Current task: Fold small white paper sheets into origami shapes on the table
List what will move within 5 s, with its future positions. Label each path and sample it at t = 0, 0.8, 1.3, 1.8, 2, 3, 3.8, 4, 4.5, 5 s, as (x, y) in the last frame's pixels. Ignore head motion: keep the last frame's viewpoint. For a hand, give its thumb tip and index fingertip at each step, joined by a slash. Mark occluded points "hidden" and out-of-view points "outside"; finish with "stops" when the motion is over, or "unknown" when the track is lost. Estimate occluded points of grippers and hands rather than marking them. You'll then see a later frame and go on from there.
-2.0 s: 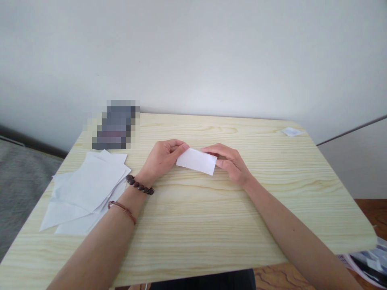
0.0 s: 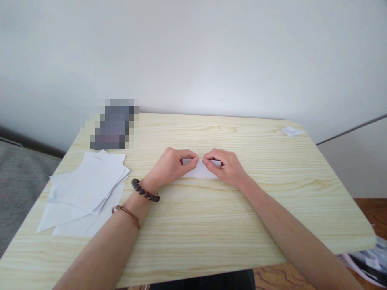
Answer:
small folded white paper: (200, 170) (204, 169) (198, 164) (197, 159) (199, 156) (193, 158) (193, 158) (194, 158) stops
left hand: (196, 160)/(198, 164) (196, 158)/(196, 162) (192, 153)/(188, 164) (193, 155)/(193, 150) (195, 159)/(200, 155) (189, 159)/(196, 150) (189, 158)/(198, 151) (191, 158)/(198, 151) (195, 155)/(196, 151) (195, 155)/(196, 151)
right hand: (205, 162)/(204, 165) (209, 160)/(208, 164) (215, 157)/(211, 161) (207, 155)/(208, 154) (207, 153)/(210, 153) (207, 160)/(195, 157) (206, 162)/(195, 158) (206, 162)/(195, 159) (206, 161)/(195, 153) (213, 163)/(203, 160)

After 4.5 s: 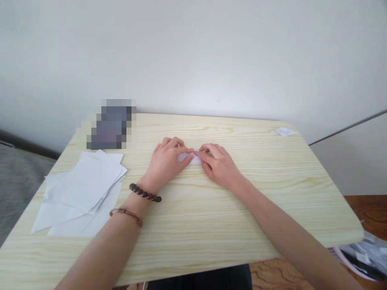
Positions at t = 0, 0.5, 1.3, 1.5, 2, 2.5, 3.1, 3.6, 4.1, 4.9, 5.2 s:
small folded white paper: (193, 159) (194, 157) (190, 168) (191, 167) (192, 174) (193, 173) (183, 167) (192, 168) (197, 173) stops
left hand: (192, 155)/(193, 151) (192, 155)/(193, 150) (195, 158)/(191, 156) (196, 158)/(195, 159) (193, 163)/(196, 165) (198, 163)/(199, 166) (190, 156)/(183, 167) (191, 157)/(194, 164) (195, 165)/(200, 164) (190, 162)/(199, 164) (196, 163)/(198, 164)
right hand: (202, 161)/(192, 153) (209, 162)/(200, 160) (200, 158)/(197, 156) (200, 159)/(198, 161) (204, 164)/(203, 167) (205, 164)/(205, 166) (215, 162)/(217, 168) (207, 160)/(209, 166) (207, 159)/(208, 164) (207, 156)/(207, 159) (207, 158)/(207, 160)

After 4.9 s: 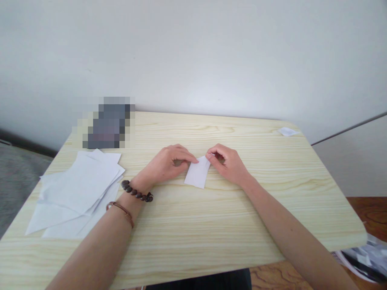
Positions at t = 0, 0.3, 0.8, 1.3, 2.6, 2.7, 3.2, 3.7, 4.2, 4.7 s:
small folded white paper: (197, 172) (197, 174) (196, 177) (196, 178) (196, 150) (196, 150) (198, 150) stops
left hand: (190, 163)/(199, 165) (196, 163)/(198, 165) (195, 164)/(199, 168) (195, 164)/(199, 166) (189, 156)/(193, 155) (190, 156)/(194, 155) (195, 164)/(200, 160) (195, 161)/(197, 161) (195, 161)/(201, 161) (194, 161)/(203, 161)
right hand: (208, 156)/(208, 159) (207, 158)/(207, 161) (206, 160)/(206, 163) (206, 163)/(205, 165) (201, 171)/(200, 160) (204, 162)/(202, 160) (206, 154)/(210, 156) stops

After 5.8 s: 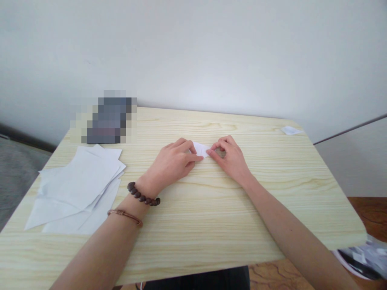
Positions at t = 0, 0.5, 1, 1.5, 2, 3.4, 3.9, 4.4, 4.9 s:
left hand: (194, 160)/(203, 160) (195, 161)/(205, 161) (193, 160)/(206, 160) (193, 160)/(206, 161) (193, 153)/(197, 148) (192, 155)/(194, 151) (193, 156)/(192, 155) (189, 153)/(187, 156) (190, 152)/(186, 156)
right hand: (209, 151)/(211, 151) (209, 151)/(211, 151) (213, 153)/(211, 147) (211, 152)/(212, 146) (204, 156)/(204, 147) (204, 157)/(200, 151) (207, 158)/(203, 155) (205, 160)/(195, 152) (213, 155)/(207, 155)

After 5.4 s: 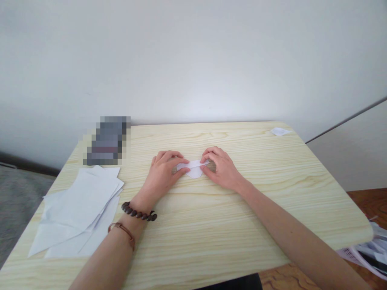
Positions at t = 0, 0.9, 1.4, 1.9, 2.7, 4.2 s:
left hand: (187, 169)/(188, 163) (188, 165)/(188, 157) (191, 167)/(192, 167) (194, 170)/(192, 159) (191, 173)/(196, 172) (190, 173)/(192, 172)

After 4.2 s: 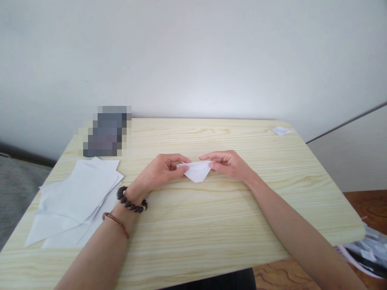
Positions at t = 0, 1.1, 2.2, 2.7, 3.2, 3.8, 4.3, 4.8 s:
small folded white paper: (197, 170) (196, 159) (194, 153) (194, 154) (195, 155) stops
left hand: (190, 168)/(192, 168) (189, 161)/(194, 160) (183, 160)/(187, 159) (184, 159)/(188, 154) (184, 159)/(188, 156) (184, 159)/(188, 156) (184, 160)/(189, 157) (182, 158)/(188, 157)
right hand: (208, 165)/(199, 160) (204, 160)/(198, 161) (209, 157)/(203, 157) (208, 158)/(200, 153) (206, 159)/(205, 160) (206, 158)/(207, 160) (205, 159)/(201, 159) (205, 159)/(198, 159)

